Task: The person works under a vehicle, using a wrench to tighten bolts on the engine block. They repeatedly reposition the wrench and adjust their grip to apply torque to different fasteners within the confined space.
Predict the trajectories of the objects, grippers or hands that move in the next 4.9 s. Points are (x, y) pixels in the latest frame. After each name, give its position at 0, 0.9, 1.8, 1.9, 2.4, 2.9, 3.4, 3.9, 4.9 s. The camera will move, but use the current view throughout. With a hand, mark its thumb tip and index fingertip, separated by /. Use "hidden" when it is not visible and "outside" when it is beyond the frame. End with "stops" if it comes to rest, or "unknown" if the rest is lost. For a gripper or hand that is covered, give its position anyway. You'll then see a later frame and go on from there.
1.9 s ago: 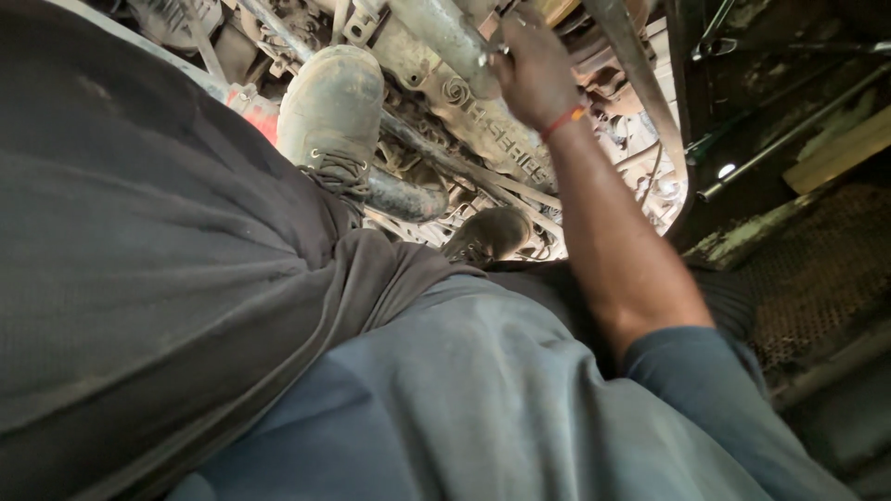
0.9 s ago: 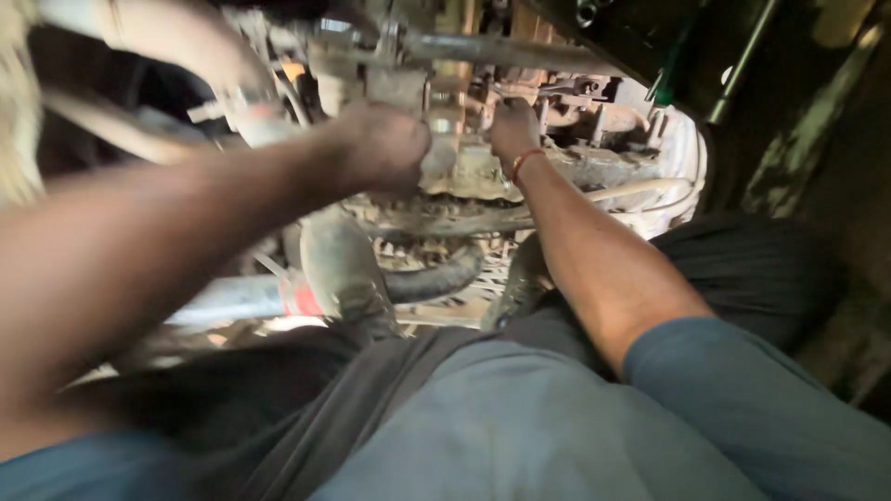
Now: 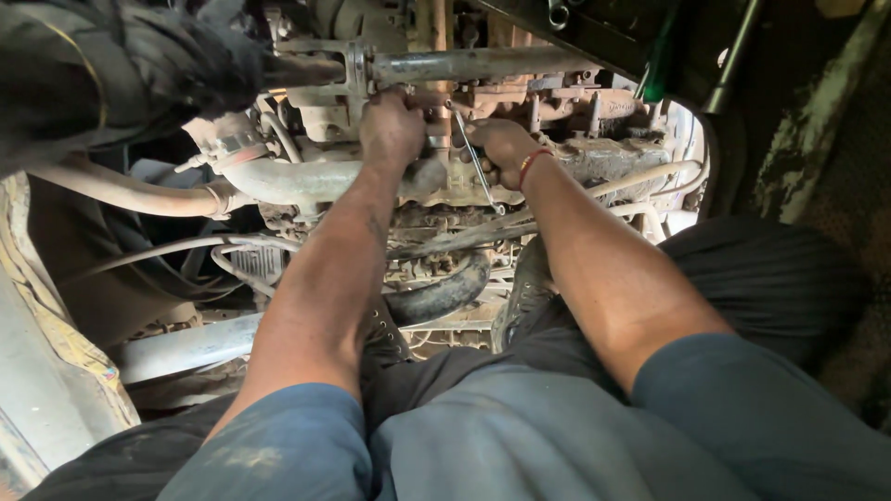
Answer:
silver combination wrench: (476, 159) (435, 173) (488, 126) (493, 126) (498, 127) (489, 145) (472, 134) (488, 135) (489, 136)
left hand: (417, 109)/(410, 101) (445, 104)/(430, 105) (432, 109)/(435, 121) (436, 115)/(440, 118) (456, 120)/(461, 125) (454, 110)/(411, 103) (443, 162)/(412, 126) (449, 172)/(422, 129) (437, 176)/(417, 125)
right hand: (472, 131)/(464, 142) (437, 144)/(434, 154) (478, 135)/(479, 133) (483, 138)/(480, 134) (494, 130)/(490, 134) (477, 158)/(484, 160) (455, 140)/(458, 125) (463, 122)/(468, 121) (466, 119)/(467, 117)

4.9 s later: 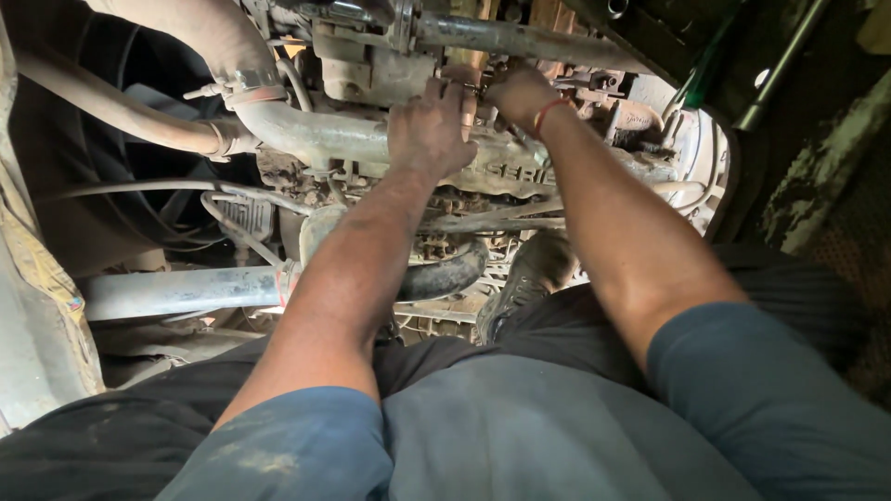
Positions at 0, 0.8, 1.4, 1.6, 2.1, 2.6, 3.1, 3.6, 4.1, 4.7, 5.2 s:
silver combination wrench: (512, 122) (514, 130) (513, 130) (517, 121) (481, 151) (511, 130) (478, 163) (518, 129) (474, 156) (510, 124) (467, 149)
left hand: (464, 150)/(451, 95) (464, 151)/(453, 95) (462, 152)/(450, 97) (462, 150)/(449, 94) (464, 143)/(447, 93) (458, 150)/(447, 95) (464, 129)/(449, 82) (455, 147)/(448, 91) (458, 135)/(446, 90) (454, 147)/(444, 92) (459, 147)/(440, 89)
right hand: (493, 101)/(493, 100) (488, 94)/(494, 101) (485, 100)/(484, 97) (482, 91)/(486, 100) (475, 97)/(480, 82) (484, 100)/(481, 96) (474, 98)/(478, 84) (483, 92)/(483, 87) (475, 95)/(484, 82) (477, 99)/(476, 94) (462, 108)/(468, 94)

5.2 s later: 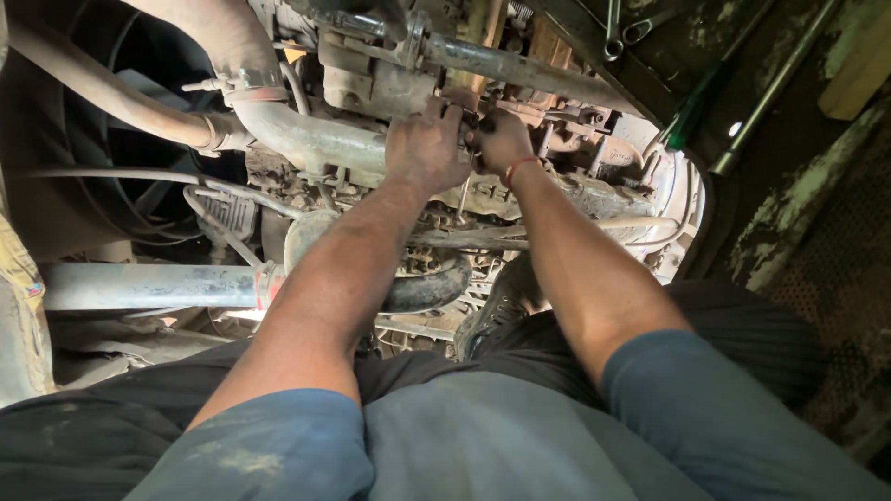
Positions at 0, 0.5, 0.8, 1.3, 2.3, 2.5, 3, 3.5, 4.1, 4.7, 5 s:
silver combination wrench: (469, 174) (515, 157) (493, 166) (487, 178) (492, 164) (491, 161) (491, 154) (491, 161) (515, 158) (447, 219) (451, 227)
left hand: (464, 172)/(451, 115) (461, 172)/(454, 118) (460, 164)/(454, 115) (489, 126)/(454, 118) (486, 100)/(473, 104) (480, 104)/(472, 106) (488, 104)/(466, 98) (490, 107)/(459, 104) (411, 143)/(424, 167) (434, 149)/(441, 165) (435, 144)/(445, 162)
right hand: (468, 134)/(475, 122) (498, 128)/(495, 126) (480, 120)/(491, 122) (500, 134)/(499, 131) (487, 116)/(484, 118) (485, 112)/(485, 110) (489, 118)/(486, 103) (486, 121)/(483, 112) (493, 128)/(480, 148) (459, 147)/(445, 158) (464, 146)/(444, 167)

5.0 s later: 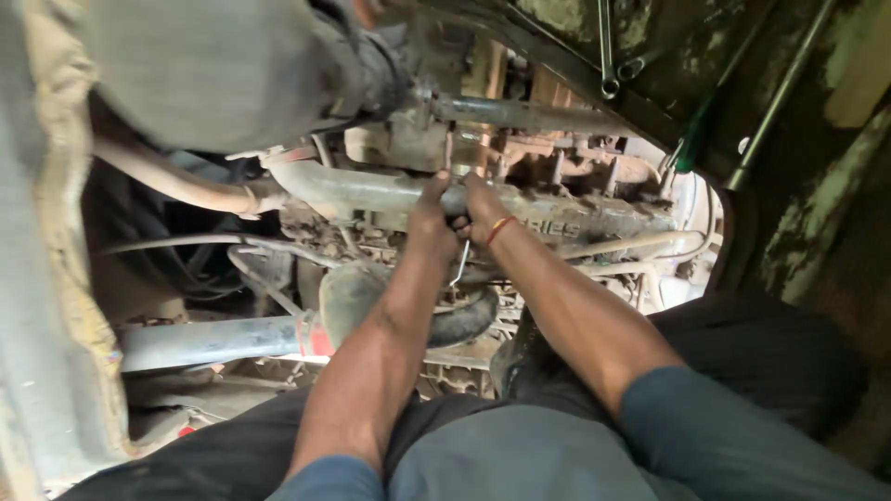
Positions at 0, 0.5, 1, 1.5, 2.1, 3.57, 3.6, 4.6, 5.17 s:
silver combination wrench: (466, 244) (473, 225) (474, 168) (462, 178) hidden (484, 170) (486, 171) (487, 162) (488, 160)
left hand: (442, 168)/(453, 182) (434, 163)/(450, 177) (443, 157)/(458, 175) (300, 216)/(301, 181) (322, 193)/(342, 150) unknown
right hand: (470, 165)/(454, 187) (462, 154)/(447, 176) (461, 153)/(477, 145) (405, 223)/(391, 172) (417, 225)/(403, 178) (418, 210)/(410, 169) (418, 210)/(411, 169) (423, 211)/(413, 163) (421, 211)/(413, 156)

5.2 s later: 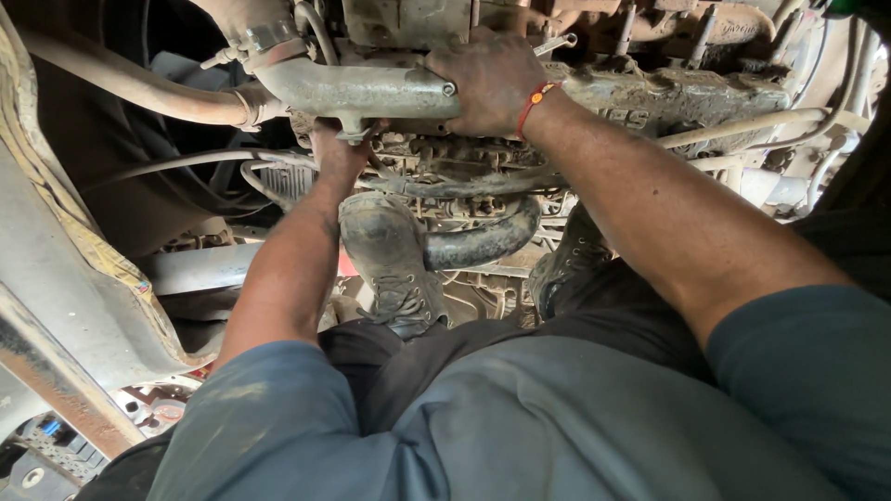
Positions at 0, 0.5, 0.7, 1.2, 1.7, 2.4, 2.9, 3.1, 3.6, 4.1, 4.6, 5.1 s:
silver combination wrench: (536, 52) (537, 48) (535, 47) (472, 16) (475, 17) (476, 16) (475, 18) (481, 35) (474, 21) (473, 23) (472, 35) (473, 35)
left hand: (334, 104)/(345, 95) (380, 122)/(365, 117) (378, 123)/(369, 121) (380, 120)/(369, 115) (382, 118)/(374, 114) (382, 119)/(368, 108) (381, 121)/(371, 115) (382, 125)/(378, 115) (384, 124)/(369, 118) (379, 125)/(357, 114) (386, 130)/(369, 142) (386, 134)/(364, 123)
right hand: (452, 130)/(436, 56) (453, 127)/(438, 55) (450, 130)/(434, 60) (406, 102)/(374, 55) (412, 99)/(372, 53) (412, 99)/(375, 53) (414, 95)/(375, 53) (406, 95)/(367, 52) (403, 101)/(371, 56) (401, 99)/(369, 57) (400, 102)/(373, 54) (401, 101)/(378, 62)

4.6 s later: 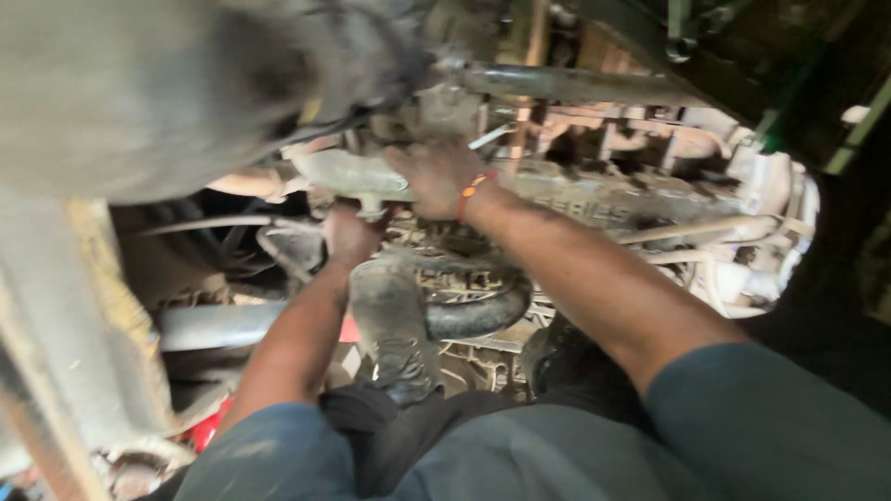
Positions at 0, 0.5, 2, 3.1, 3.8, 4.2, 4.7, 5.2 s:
silver combination wrench: (477, 142) (478, 142) (481, 132) (477, 137) (577, 158) (547, 127) (551, 146) (576, 122)
left hand: (397, 209)/(380, 217) (396, 212)/(378, 202) (391, 205)/(380, 202) (390, 213)/(381, 202) (522, 175)/(480, 151) (516, 84)/(513, 98) (521, 91)/(514, 88) (531, 132)/(504, 128)
right hand: (414, 191)/(394, 152) (415, 190)/(398, 159) (421, 188)/(400, 154) (410, 199)/(395, 151) (583, 161)/(584, 143) (535, 125)/(533, 130) (535, 117)/(527, 124) (560, 142)/(566, 136)

